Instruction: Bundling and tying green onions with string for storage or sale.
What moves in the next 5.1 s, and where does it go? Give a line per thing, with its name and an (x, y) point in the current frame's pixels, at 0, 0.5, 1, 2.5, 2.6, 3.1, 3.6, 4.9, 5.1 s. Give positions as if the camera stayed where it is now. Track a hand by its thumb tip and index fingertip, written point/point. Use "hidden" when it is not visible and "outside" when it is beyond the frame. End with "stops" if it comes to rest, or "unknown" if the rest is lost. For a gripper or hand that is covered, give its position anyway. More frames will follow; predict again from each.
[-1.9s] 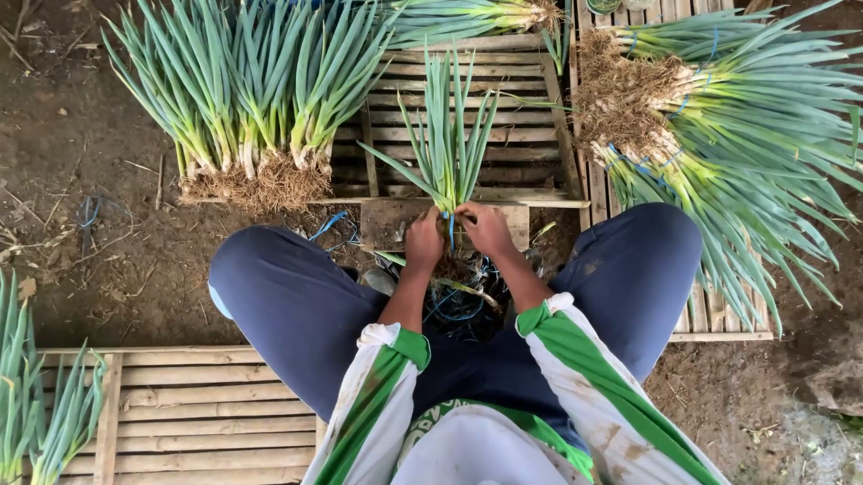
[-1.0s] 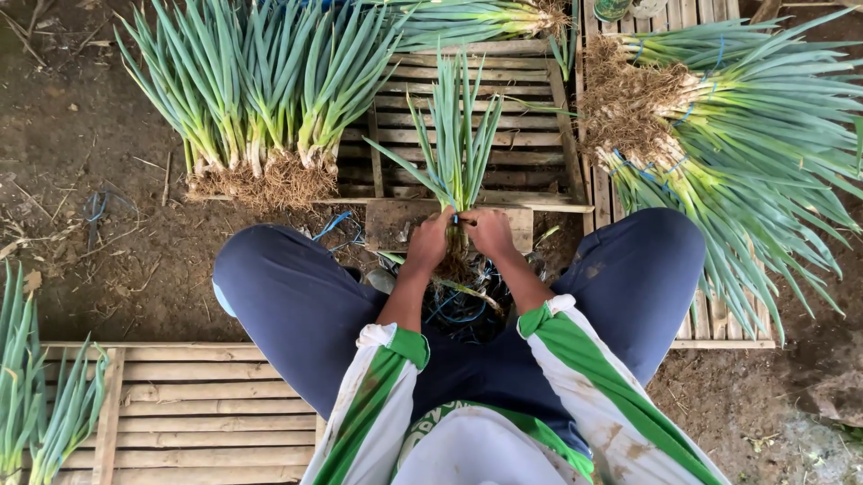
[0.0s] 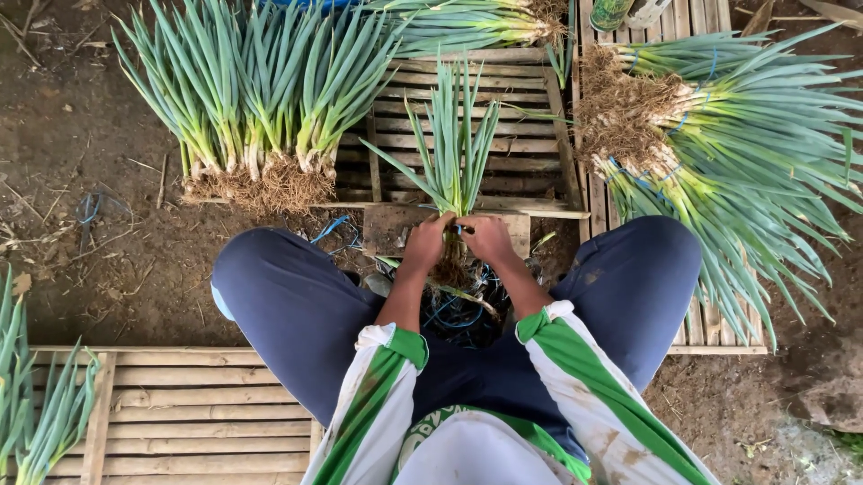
blue string: (458, 228) (462, 217) (460, 210) (460, 221) (459, 222) (463, 224) (466, 227) (455, 227) (458, 223)
left hand: (436, 235)/(455, 214) (437, 234)/(445, 216) (441, 235)/(444, 222) (439, 234)/(448, 221) (439, 233)/(448, 222) (435, 232)/(441, 226) (440, 236)/(439, 222) (450, 216)/(451, 217) (448, 213)/(453, 218)
right hand: (460, 231)/(454, 222) (454, 226)/(457, 223) (458, 232)/(460, 226) (464, 236)/(460, 230) (466, 236)/(462, 230) (475, 238)/(469, 234) (464, 229)/(466, 227) stops

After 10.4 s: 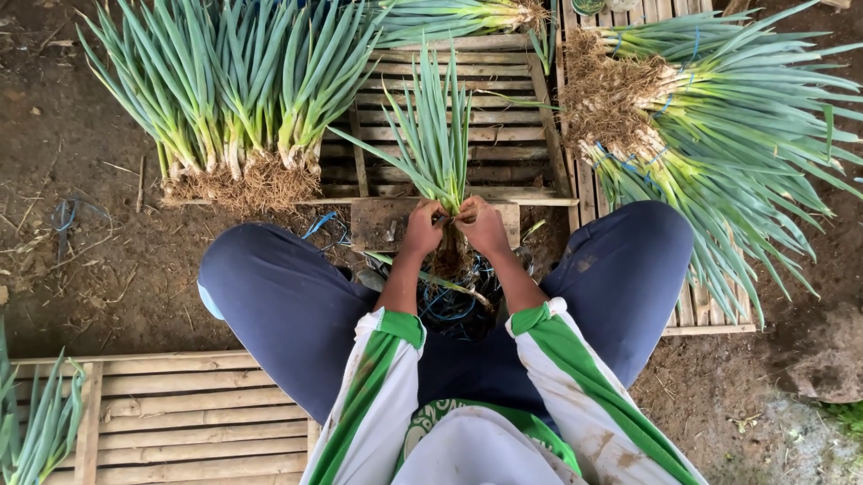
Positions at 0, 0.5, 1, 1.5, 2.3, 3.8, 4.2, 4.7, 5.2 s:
bundle of green onions: (442, 162) (443, 163) (442, 162) (443, 162) (446, 170) (748, 139) (735, 143) (731, 155) (731, 155)
blue string: (446, 217) (448, 218) (445, 219) (446, 220) (441, 211) (705, 140) stops
left hand: (440, 218)/(444, 217) (437, 213)/(438, 216) (423, 218)/(429, 220) (426, 218)/(430, 216) (481, 206)/(429, 212) (696, 121)/(726, 107) (675, 119)/(704, 111) (412, 111)/(429, 96) (317, 159)/(316, 142)
right hand: (458, 221)/(459, 210) (460, 223)/(465, 214) (460, 222)/(462, 219) (467, 225)/(464, 223) (463, 217)/(465, 213) (554, 213)/(558, 232) (517, 197)/(523, 218) (422, 261)/(423, 263) (423, 299)/(433, 308)

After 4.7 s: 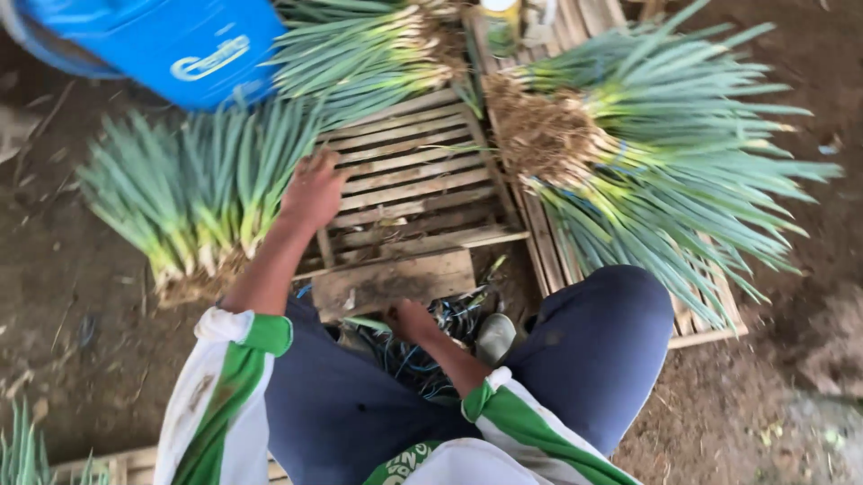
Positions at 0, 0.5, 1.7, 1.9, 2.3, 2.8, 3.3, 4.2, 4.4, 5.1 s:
bunch of green onions: hidden (253, 200) (255, 193) (262, 194) (264, 196) (276, 198) (265, 199) (264, 221) (324, 219) (383, 270)
left hand: (335, 191)/(347, 174) (258, 251)/(257, 236) (266, 231)/(255, 213) (278, 233)/(264, 216) (281, 234)/(245, 221) (278, 239)/(249, 224) (265, 233)/(236, 216) (279, 258)/(264, 250) (339, 271)/(337, 251) (392, 288)/(393, 299)
right hand: (382, 318)/(385, 319) (384, 356)/(395, 363) (405, 295)/(413, 282) (406, 292)/(411, 277) (406, 296)/(414, 281) (417, 297)/(423, 284) (417, 305)/(419, 290) (382, 306)/(386, 295) (376, 269)/(385, 264) (404, 255)/(408, 250)

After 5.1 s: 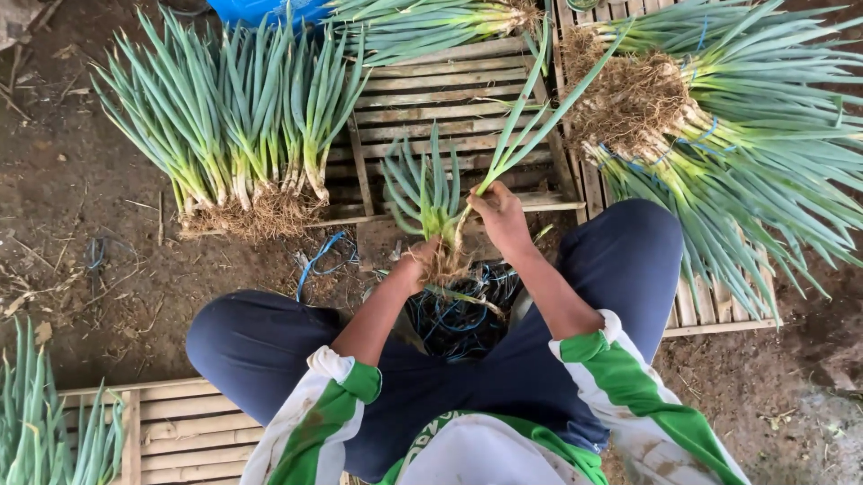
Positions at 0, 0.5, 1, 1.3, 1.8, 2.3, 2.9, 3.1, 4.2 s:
bunch of green onions: (434, 216) (428, 214) (433, 190) (435, 200) (429, 202) (447, 189) (444, 190) (442, 186) (464, 175)
left hand: (438, 235)/(431, 248) (441, 245)/(415, 250) (431, 220)/(417, 220) (434, 218)/(425, 225) (451, 228)/(435, 220) (487, 255)/(453, 232) (281, 174)/(256, 175) (280, 175)/(257, 184) (445, 254)/(447, 261)
right hand: (469, 199)/(471, 195) (465, 209)/(465, 199) (450, 223)/(456, 200) (440, 244)/(451, 223) (448, 233)/(452, 223) (429, 231)/(451, 232) (440, 234)/(467, 225) (448, 232)/(457, 233) (448, 223)/(457, 222)

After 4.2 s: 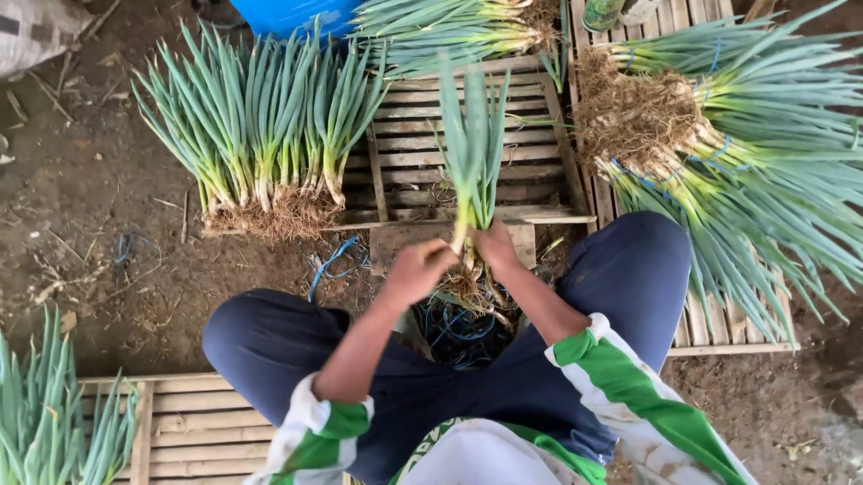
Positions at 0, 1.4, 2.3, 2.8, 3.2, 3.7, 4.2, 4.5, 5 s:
bunch of green onions: (475, 182) (472, 186) (405, 177) (399, 181) (405, 185) (460, 187) (489, 187) (487, 184) (500, 176)
left hand: (453, 256)/(455, 264) (455, 225)/(441, 229) (449, 225)/(432, 211) (445, 224)/(420, 209) (447, 227)/(430, 219) (481, 263)/(459, 232) (477, 281)/(457, 244) (477, 278)/(458, 243) (409, 222)/(390, 203)
right hand: (458, 228)/(466, 228) (467, 212)/(475, 210) (436, 254)/(447, 236) (440, 250)/(447, 239) (437, 255)/(441, 246) (433, 208)/(448, 216) (471, 226)/(483, 218) (467, 215)/(482, 210) (467, 209)/(487, 208)

